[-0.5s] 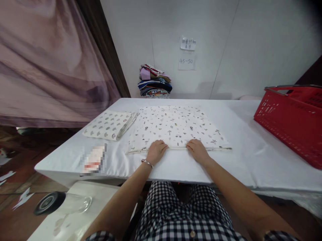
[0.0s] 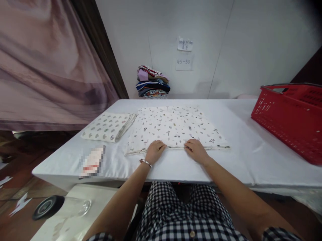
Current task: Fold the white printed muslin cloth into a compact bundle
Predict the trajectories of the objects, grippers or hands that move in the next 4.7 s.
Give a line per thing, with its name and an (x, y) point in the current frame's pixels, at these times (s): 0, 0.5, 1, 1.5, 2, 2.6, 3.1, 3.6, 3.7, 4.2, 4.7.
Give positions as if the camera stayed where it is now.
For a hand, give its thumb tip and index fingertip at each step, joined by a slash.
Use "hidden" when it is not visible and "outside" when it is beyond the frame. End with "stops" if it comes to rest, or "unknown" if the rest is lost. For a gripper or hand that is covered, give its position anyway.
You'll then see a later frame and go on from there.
right hand: (185, 147)/(184, 147) (187, 146)/(186, 148) (186, 147)/(185, 149) (206, 145)/(203, 145) (219, 146)/(214, 145) (206, 146)/(203, 145) (204, 145)/(201, 145) (205, 148)/(202, 147) (207, 148)/(202, 146) (215, 149)/(210, 145) (229, 147)/(223, 142)

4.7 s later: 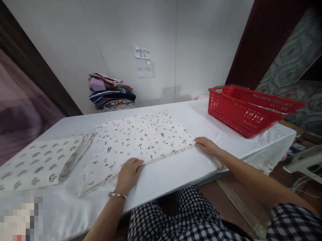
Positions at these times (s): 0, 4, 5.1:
white printed muslin cloth: (138, 140) (162, 136) (158, 136)
left hand: (143, 165)/(144, 163) (123, 122)/(116, 123) (109, 158)/(110, 158)
right hand: (198, 144)/(193, 141) (182, 112)/(187, 111) (178, 140)/(177, 139)

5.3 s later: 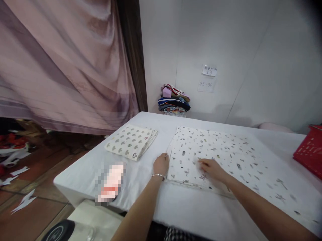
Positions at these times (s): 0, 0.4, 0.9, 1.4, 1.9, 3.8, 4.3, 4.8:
white printed muslin cloth: (216, 157) (215, 158) (215, 157) (215, 157) (215, 155) (214, 152) stops
left hand: (167, 156)/(167, 155) (167, 158)/(168, 155) (168, 158)/(166, 154) (167, 158)/(167, 156) (172, 162)/(172, 162) (178, 164)/(177, 165) (173, 160)/(174, 163) (171, 162)/(170, 162)
right hand: (202, 164)/(198, 162) (174, 153)/(172, 154) (178, 149)/(177, 150) (179, 149)/(178, 150) (181, 151)/(180, 152) (175, 140)/(180, 140) (174, 140)/(176, 140) (174, 140)/(176, 143)

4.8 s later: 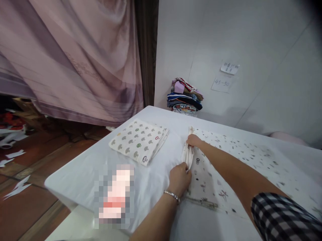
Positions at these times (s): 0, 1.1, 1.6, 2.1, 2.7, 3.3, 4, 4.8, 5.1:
white printed muslin cloth: (244, 164) (239, 178) (239, 181) (238, 183) (239, 180) (234, 181) (236, 183) (236, 184) (239, 181)
left hand: (188, 171)/(187, 171) (188, 165)/(186, 171) (183, 166)/(183, 169) (185, 168)/(181, 168) (186, 168)/(185, 163) (186, 170)/(185, 172) (185, 170)/(182, 169) (183, 170)/(181, 165) (183, 170)/(181, 164)
right hand: (187, 143)/(189, 146) (192, 149)/(188, 149) (187, 145)/(186, 147) (187, 147)/(185, 148) (193, 148)/(190, 149) (193, 150)/(191, 149) (190, 150)/(188, 148) (187, 145)/(183, 142) (192, 143)/(195, 148)

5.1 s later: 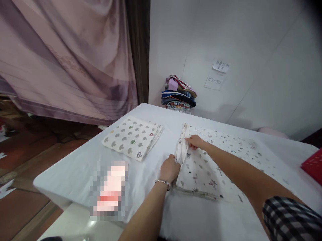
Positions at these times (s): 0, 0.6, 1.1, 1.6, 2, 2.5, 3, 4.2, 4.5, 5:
white printed muslin cloth: (226, 171) (232, 162) (233, 163) (232, 163) (234, 167) (233, 167) (231, 167) (215, 167) (215, 165) (212, 164)
left hand: (176, 164)/(175, 158) (178, 162)/(176, 159) (177, 164)/(176, 159) (177, 161)/(177, 159) (180, 161)/(177, 159) (179, 162)/(177, 159) (178, 162)/(176, 159) (184, 165)/(185, 161) (183, 164)/(184, 160) (182, 164)/(182, 161)
right hand: (185, 138)/(188, 143) (177, 157)/(180, 148) (186, 161)/(181, 156) (179, 159)/(177, 154) (191, 181)/(186, 177) (214, 195)/(209, 191) (214, 202)/(213, 207) (189, 126)/(188, 122) (187, 126)/(186, 124) (187, 123)/(186, 123)

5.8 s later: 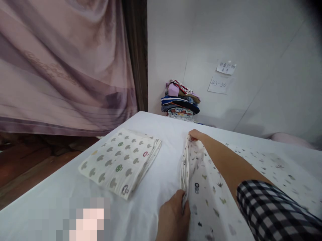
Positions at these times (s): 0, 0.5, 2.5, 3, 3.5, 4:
white printed muslin cloth: (229, 199) (229, 199) (250, 196) (266, 204) (272, 212) (275, 210)
left hand: (185, 202)/(186, 196) (185, 202)/(186, 196) (181, 191)/(174, 183) (184, 200)/(176, 189) (184, 205)/(175, 192) (182, 206)/(175, 196)
right hand: (188, 136)/(189, 139) (189, 139)/(188, 138) outside outside outside (231, 215)/(219, 189)

